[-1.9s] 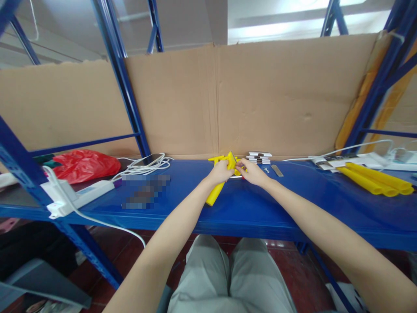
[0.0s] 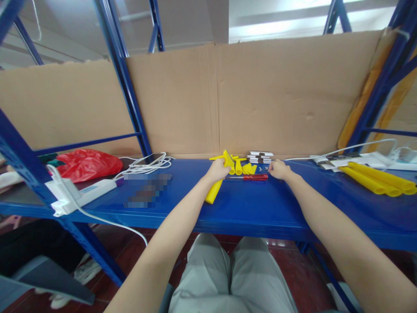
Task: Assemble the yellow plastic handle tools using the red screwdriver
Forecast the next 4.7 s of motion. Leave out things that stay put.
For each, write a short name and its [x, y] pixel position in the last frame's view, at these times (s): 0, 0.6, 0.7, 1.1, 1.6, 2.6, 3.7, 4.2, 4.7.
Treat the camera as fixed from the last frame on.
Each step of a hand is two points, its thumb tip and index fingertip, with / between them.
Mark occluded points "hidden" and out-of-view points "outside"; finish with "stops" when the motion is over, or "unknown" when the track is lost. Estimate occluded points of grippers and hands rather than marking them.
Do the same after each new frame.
yellow plastic T-handle tool: [217, 183] [217, 183] [217, 183] [217, 183] [217, 183] [252, 176] [216, 172] [216, 179] [214, 179]
left hand: [227, 168]/[230, 168] [228, 168]/[230, 167] [227, 168]/[230, 168] [227, 168]/[229, 167] [227, 169]/[230, 169] [260, 166]/[261, 165] [223, 159]/[225, 155] [220, 164]/[220, 159] [223, 163]/[217, 157]
right hand: [270, 169]/[268, 171] [256, 175]/[261, 179] [258, 177]/[262, 179] [268, 180]/[272, 180] [265, 173]/[271, 175] [270, 168]/[270, 174] [256, 171]/[260, 175] stops

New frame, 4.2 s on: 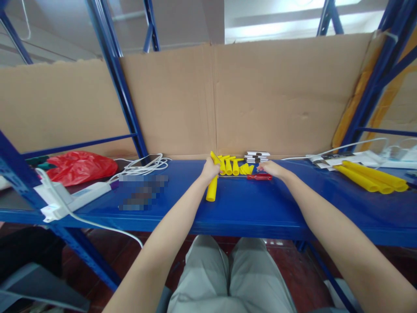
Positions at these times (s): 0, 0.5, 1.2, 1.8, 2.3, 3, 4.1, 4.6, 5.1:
red screwdriver: [253, 177] [253, 177] [252, 176] [257, 163] stops
right hand: [256, 166]/[256, 170] [254, 168]/[257, 173] [253, 180]/[254, 177] [260, 167]/[256, 164] [259, 167]/[256, 164] stops

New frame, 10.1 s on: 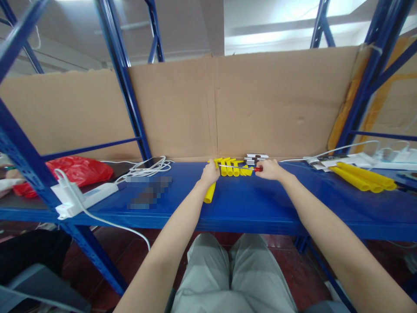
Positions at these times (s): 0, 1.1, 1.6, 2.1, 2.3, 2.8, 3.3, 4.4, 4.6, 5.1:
yellow plastic T-handle tool: [211, 184] [212, 184] [211, 184] [212, 185] [211, 185] [212, 185] [213, 186] [219, 186] stops
red screwdriver: [256, 169] [255, 171] [256, 173] [257, 173] [258, 174] [251, 179] [250, 177] [243, 177] stops
left hand: [216, 169]/[215, 164] [217, 170]/[216, 164] [217, 170]/[215, 164] [217, 170]/[216, 164] [217, 170]/[215, 165] [220, 169]/[219, 165] [220, 170]/[220, 166] [233, 169]/[233, 166] stops
right hand: [258, 172]/[258, 173] [258, 174]/[258, 175] [256, 177]/[258, 176] [257, 179]/[259, 178] [258, 179]/[262, 175] [250, 184]/[252, 180] [247, 181]/[247, 180] [234, 167]/[238, 168] [234, 167]/[238, 167] [238, 166]/[240, 167]

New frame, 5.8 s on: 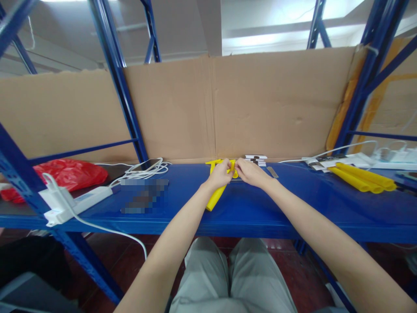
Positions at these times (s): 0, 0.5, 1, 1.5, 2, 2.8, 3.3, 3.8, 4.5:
yellow plastic T-handle tool: [219, 189] [218, 189] [218, 189] [217, 188] [215, 186] [217, 186] [247, 176] [254, 177] hidden
flat metal blade: [272, 172] [272, 172] [272, 172] [272, 172] [271, 172] [267, 172] [271, 171] [273, 172] [264, 170]
left hand: [233, 170]/[232, 169] [232, 171]/[231, 169] [231, 172]/[232, 169] [228, 170]/[227, 168] [228, 169]/[224, 166] [229, 168]/[226, 165] [255, 163]/[258, 162] [258, 167]/[261, 166] unknown
right hand: [236, 166]/[235, 170] [235, 166]/[236, 170] [234, 169]/[236, 172] [237, 167]/[238, 170] [271, 168]/[268, 172] [266, 173]/[265, 174] [270, 163]/[267, 162] [272, 163]/[269, 164] [265, 169]/[261, 171]

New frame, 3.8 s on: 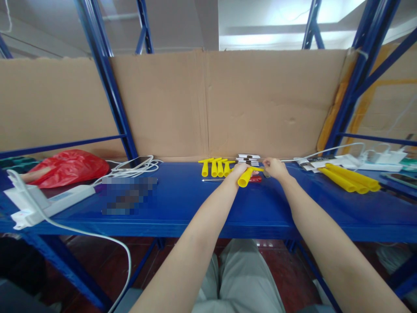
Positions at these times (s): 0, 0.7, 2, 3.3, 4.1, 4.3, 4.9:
yellow plastic T-handle tool: [246, 177] hidden [216, 179] [225, 174] stops
flat metal blade: [265, 172] [257, 170] hidden [245, 167] [262, 171] stops
right hand: [265, 163]/[262, 164] [257, 169]/[254, 171] unknown

